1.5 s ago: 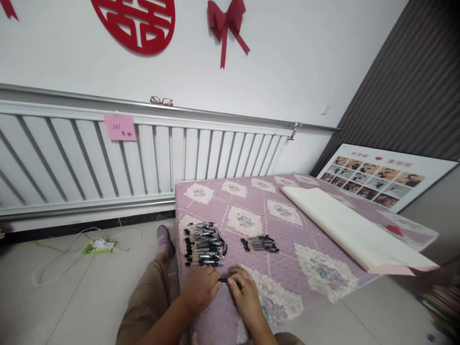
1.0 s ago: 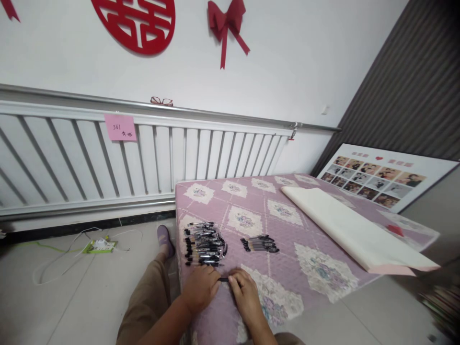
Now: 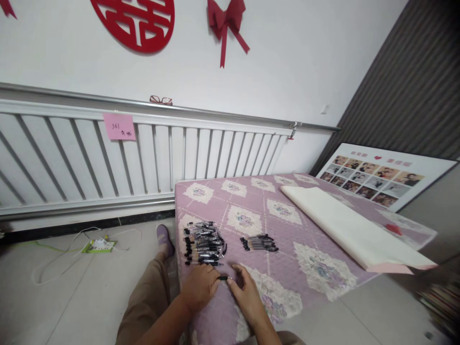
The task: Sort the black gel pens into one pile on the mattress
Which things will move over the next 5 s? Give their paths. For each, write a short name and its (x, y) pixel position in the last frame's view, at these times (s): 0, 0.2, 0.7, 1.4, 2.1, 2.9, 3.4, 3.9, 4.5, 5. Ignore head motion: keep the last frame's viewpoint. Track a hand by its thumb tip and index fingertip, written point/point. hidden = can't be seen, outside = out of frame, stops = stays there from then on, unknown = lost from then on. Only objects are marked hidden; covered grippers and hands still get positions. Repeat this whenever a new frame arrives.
black gel pen: (218, 278) (219, 277) (217, 276) (215, 275) (212, 272) (211, 266) (212, 265) hidden hidden hidden
black gel pen: hidden hidden hidden hidden hidden hidden hidden (262, 253) (254, 259) (226, 288)
pen cap: hidden hidden (237, 294) (237, 294) (233, 274) (219, 253) (223, 248) hidden hidden hidden
left hand: (218, 280)/(218, 280) (218, 281)/(217, 281) (217, 278)/(217, 278) (216, 277)/(216, 277) (212, 273)/(214, 273) (209, 266)/(211, 267) (208, 266)/(208, 268) (207, 268)/(209, 269) (211, 272)/(213, 274) (217, 291)/(226, 282)
right hand: (230, 278)/(231, 267) (229, 274)/(228, 282) (235, 274)/(233, 272) (240, 272)/(237, 266) (233, 278)/(227, 263) (219, 256)/(216, 256) (236, 256)/(232, 255) (260, 257)/(260, 251) (257, 260)/(256, 257) (227, 291)/(228, 287)

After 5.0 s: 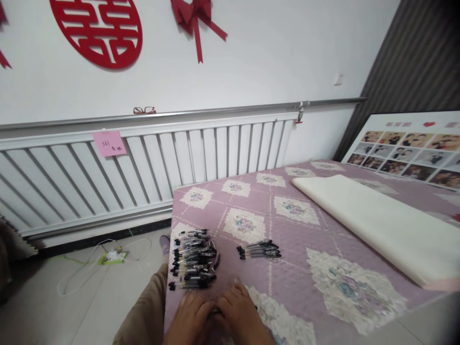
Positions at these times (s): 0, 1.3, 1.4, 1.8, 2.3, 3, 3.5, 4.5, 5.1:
left hand: (204, 314)/(214, 303) (207, 309)/(214, 303) (208, 309)/(214, 304) (208, 311)/(212, 309) (209, 310)/(214, 306) (207, 311)/(209, 314) stops
right hand: (217, 314)/(217, 309) (238, 289)/(234, 281) (232, 290)/(230, 284) (223, 301)/(225, 307) (220, 310)/(220, 298) (223, 303)/(224, 306) (222, 305)/(224, 304) (234, 298)/(234, 296) (234, 295)/(234, 298)

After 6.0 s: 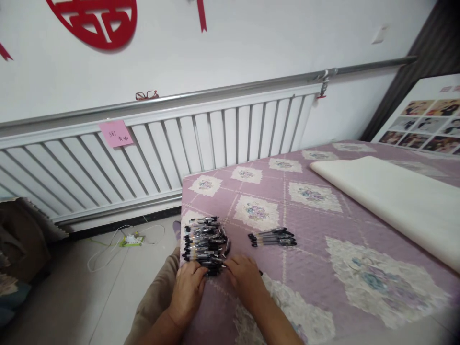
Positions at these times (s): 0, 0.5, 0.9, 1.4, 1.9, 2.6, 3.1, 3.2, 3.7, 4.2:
black gel pen: hidden hidden (274, 243) (269, 248) (262, 267) (247, 274) (225, 292) (224, 290) (224, 295) (222, 291)
pen cap: (250, 271) (252, 273) (226, 264) hidden hidden hidden hidden hidden hidden hidden
pen cap: hidden hidden hidden hidden hidden hidden hidden (240, 292) (234, 294) (253, 280)
left hand: (202, 275)/(208, 272) (204, 275)/(208, 273) (204, 275)/(208, 268) (205, 276)/(208, 268) (204, 275)/(208, 270) (204, 276)/(210, 271) (216, 293)/(225, 287) (215, 291)/(223, 287) (219, 296)/(224, 293) (219, 293)/(221, 295)
right hand: (229, 268)/(223, 265) (259, 277)/(253, 269) (231, 271)/(224, 266) (272, 253)/(270, 244) (271, 271)/(267, 268) (255, 276)/(251, 275) (229, 296)/(224, 289) (232, 296)/(229, 284) (231, 298)/(228, 295) (251, 282)/(249, 279)

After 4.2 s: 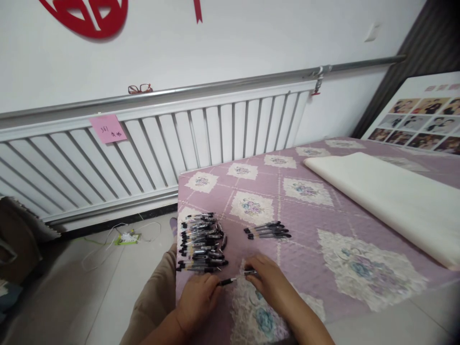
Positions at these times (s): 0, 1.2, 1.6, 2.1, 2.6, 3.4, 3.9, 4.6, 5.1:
black gel pen: (219, 284) (220, 283) (220, 284) (220, 283) (218, 284) (217, 280) (210, 273) (216, 271) (216, 271)
pen cap: (249, 272) hidden hidden hidden hidden (250, 270) (245, 270) (247, 260) (240, 262)
left hand: (216, 286)/(218, 288) (217, 287)/(218, 289) (217, 287)/(218, 289) (217, 287)/(217, 289) (216, 285)/(217, 289) (214, 283)/(218, 279) (197, 278)/(200, 268) (204, 273)/(208, 267) (202, 274)/(207, 265)
right hand: (247, 274)/(245, 272) (229, 282)/(232, 280) (233, 284)/(233, 279) (233, 284)/(232, 278) (237, 280)/(238, 279) (250, 274)/(245, 266) (246, 272)/(243, 272) (245, 262)/(243, 258) (242, 264)/(238, 263)

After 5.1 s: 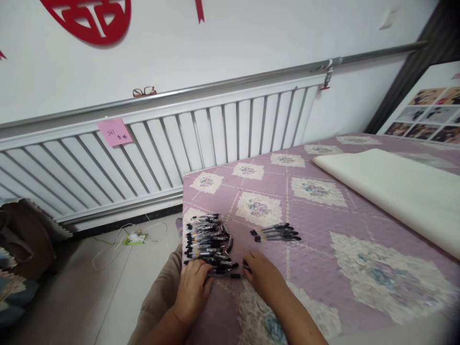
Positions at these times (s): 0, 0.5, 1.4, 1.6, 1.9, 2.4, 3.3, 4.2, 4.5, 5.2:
black gel pen: (222, 275) (218, 275) (220, 275) (220, 275) (220, 275) (224, 277) (223, 288) (220, 276) stops
black gel pen: hidden hidden (276, 237) (276, 237) (275, 239) (275, 244) (277, 254) (273, 252) (266, 251) (256, 261)
pen cap: (247, 265) (234, 258) hidden hidden hidden hidden hidden hidden hidden hidden
left hand: (208, 277)/(212, 268) (206, 277)/(209, 260) (206, 276)/(208, 257) (206, 277)/(208, 264) (202, 294)/(207, 295) (209, 285)/(217, 286) (215, 288)/(224, 279) (214, 277)/(218, 277) (214, 280)/(216, 281) (213, 290)/(218, 280)
right hand: (249, 268)/(244, 267) (234, 259)/(231, 260) (249, 245)/(246, 243) (270, 242)/(266, 238) (285, 242)/(284, 239) (280, 246)/(278, 240) (284, 256)/(279, 247) (280, 255)/(278, 252) (271, 255)/(268, 255) (262, 265)/(260, 266)

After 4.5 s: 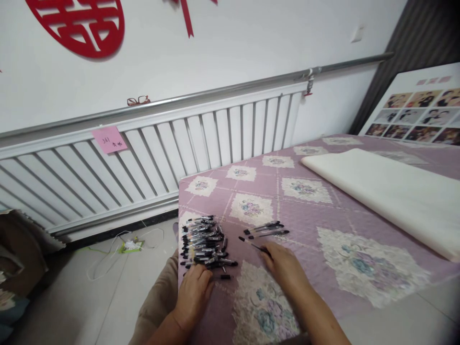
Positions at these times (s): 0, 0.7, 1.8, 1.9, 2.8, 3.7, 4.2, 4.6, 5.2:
black gel pen: (257, 247) (248, 257) (218, 298) (217, 298) (216, 296) (216, 294) (216, 294) (215, 292) (214, 290)
left hand: (210, 279)/(212, 280) (208, 288)/(213, 278) (215, 301)/(223, 291) (215, 301)/(223, 290) (214, 299)/(221, 291) (213, 299)/(221, 288) (213, 300)/(221, 289) (211, 296)/(222, 285) (210, 296)/(218, 286)
right hand: (263, 251)/(260, 251) (254, 261)/(252, 262) (224, 299)/(223, 298) (226, 296)/(224, 296) (227, 290)/(229, 292) (227, 290)/(229, 289) (227, 287)/(230, 292) (234, 282)/(235, 283) (240, 276)/(238, 276)

